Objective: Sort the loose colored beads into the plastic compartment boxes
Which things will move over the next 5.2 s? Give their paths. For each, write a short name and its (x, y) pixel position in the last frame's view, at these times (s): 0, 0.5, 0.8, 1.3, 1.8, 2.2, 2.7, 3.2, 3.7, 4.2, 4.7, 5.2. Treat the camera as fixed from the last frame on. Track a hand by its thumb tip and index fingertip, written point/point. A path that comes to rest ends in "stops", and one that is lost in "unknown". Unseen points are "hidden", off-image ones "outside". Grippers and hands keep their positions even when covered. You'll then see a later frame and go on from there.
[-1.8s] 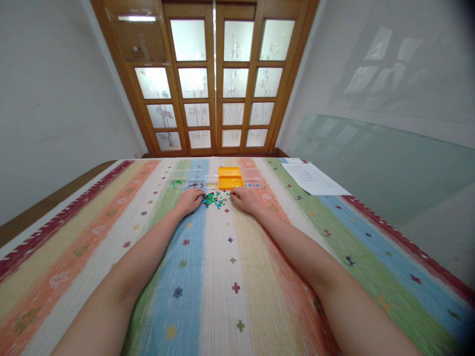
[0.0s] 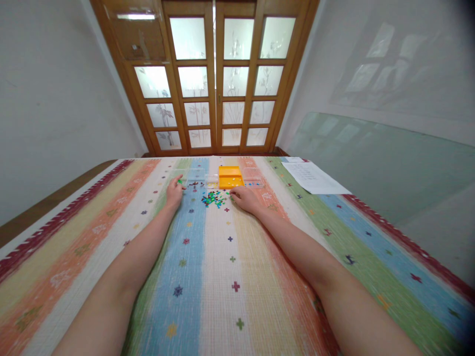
small dark red bead: hidden hidden hidden (205, 193) (196, 184) hidden hidden hidden hidden hidden hidden hidden
small blue bead: hidden hidden hidden hidden hidden hidden (220, 205) (223, 205) (223, 205) (233, 189) (254, 180) hidden
left hand: (182, 187)/(184, 177) (199, 196)/(204, 196) (199, 198)/(206, 198) (200, 196)/(208, 196) (191, 190)/(200, 185) (197, 195)/(203, 195) (198, 195)/(203, 193) (197, 192)/(202, 190) (195, 189)/(199, 183) (197, 192)/(202, 188) stops
right hand: (233, 195)/(230, 196) (232, 195)/(230, 196) (232, 195)/(230, 196) (232, 195)/(230, 196) (226, 201)/(224, 202) (222, 208)/(220, 209) (223, 207)/(220, 207) (225, 206)/(222, 208) (225, 206)/(223, 208) (236, 192)/(233, 192) (256, 182)/(252, 179) (240, 188)/(236, 186)

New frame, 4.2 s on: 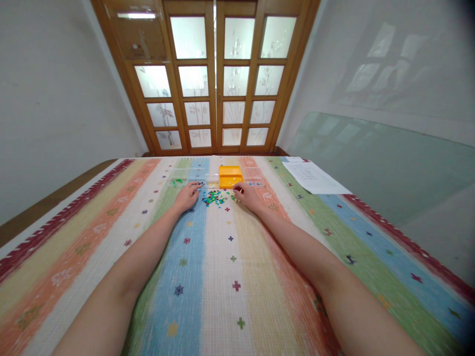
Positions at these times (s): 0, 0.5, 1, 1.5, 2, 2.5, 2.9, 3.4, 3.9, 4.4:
small blue bead: (234, 189) (254, 180) hidden hidden hidden hidden hidden hidden hidden hidden
small white bead: hidden hidden hidden hidden hidden hidden hidden (219, 204) (236, 184) hidden
left hand: (198, 191)/(203, 188) (199, 192)/(203, 188) (199, 192)/(203, 188) (199, 193)/(204, 189) (199, 193)/(204, 189) (199, 193)/(204, 189) (199, 194)/(204, 189) (199, 193)/(204, 190) (206, 196)/(212, 195) (206, 196)/(211, 196)
right hand: (237, 192)/(233, 192) (256, 182)/(252, 178) (241, 188)/(237, 186) (217, 208)/(213, 199) (219, 207)/(216, 205) (220, 206)/(216, 207) (220, 206)/(217, 207) (221, 205)/(218, 205) (238, 187)/(235, 186) (241, 186)/(240, 175)

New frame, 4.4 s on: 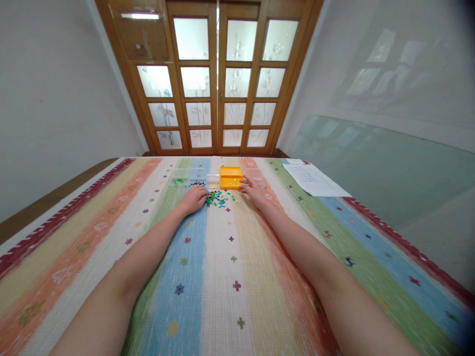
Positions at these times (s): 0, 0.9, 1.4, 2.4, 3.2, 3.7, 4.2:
small blue bead: hidden hidden (234, 195) hidden (249, 184) hidden hidden
right hand: (242, 187)/(241, 176) (239, 201)/(236, 200) (237, 198)/(236, 199) (239, 185)/(239, 178) (252, 181)/(249, 182) (250, 184)/(246, 183) (225, 205)/(220, 203)

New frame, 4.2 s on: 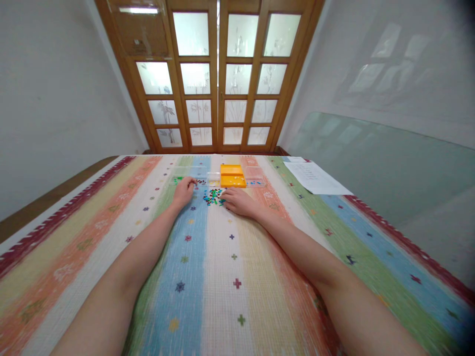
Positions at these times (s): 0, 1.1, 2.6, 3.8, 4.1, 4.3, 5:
small blue bead: hidden hidden (225, 203) (256, 178) hidden hidden hidden
right hand: (226, 203)/(220, 201) (220, 208)/(215, 206) (226, 204)/(225, 205) (258, 181)/(255, 176) (253, 182)/(250, 180) stops

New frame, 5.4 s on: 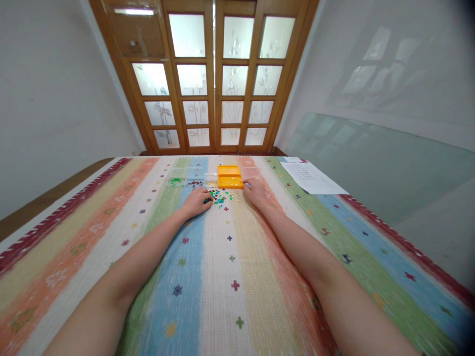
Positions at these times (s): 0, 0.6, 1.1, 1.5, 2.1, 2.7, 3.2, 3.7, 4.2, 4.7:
small green bead: (212, 198) (208, 190) (184, 181) hidden hidden hidden hidden hidden hidden hidden
left hand: (212, 202)/(213, 202) (209, 193)/(210, 194) (191, 181)/(192, 183) (191, 181)/(189, 175) (195, 185)/(197, 182) (204, 199)/(206, 198) (207, 200)/(208, 200) (210, 201)/(211, 200) stops
right hand: (247, 186)/(243, 183) (246, 186)/(242, 184) (230, 197)/(227, 199) (233, 192)/(230, 194) (237, 195)/(233, 194) (234, 196)/(232, 196) (235, 196)/(232, 197) (234, 195)/(232, 196) (228, 200)/(225, 200) (225, 204)/(223, 203)

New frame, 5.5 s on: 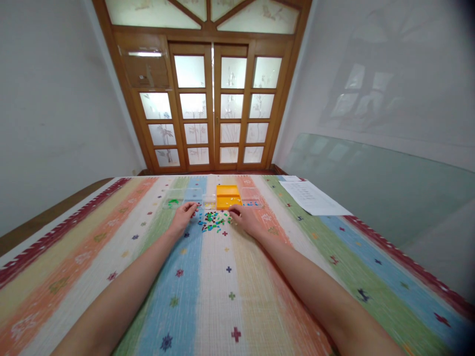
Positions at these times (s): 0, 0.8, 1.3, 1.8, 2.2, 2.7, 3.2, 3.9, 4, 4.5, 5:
small green bead: (197, 205) (168, 201) (172, 201) hidden hidden hidden hidden hidden hidden hidden hidden
small blue bead: (229, 211) (252, 199) (249, 200) hidden hidden hidden hidden hidden hidden hidden hidden
left hand: (197, 204)/(199, 206) (169, 199)/(168, 199) (174, 203)/(174, 199) (197, 214)/(202, 213) (213, 227)/(218, 223) (212, 228)/(219, 225) (217, 232)/(223, 226) (221, 236)/(227, 229) (221, 236)/(227, 229) (220, 233)/(226, 231) (215, 226)/(218, 226)
right hand: (232, 213)/(228, 213) (253, 199)/(251, 198) (252, 201)/(249, 199) (247, 205)/(242, 202) (232, 216)/(228, 215) (236, 222)/(231, 221) (234, 215)/(233, 216) (227, 218)/(223, 215) (226, 218)/(223, 216) (224, 219)/(219, 218) (222, 223)/(216, 221)

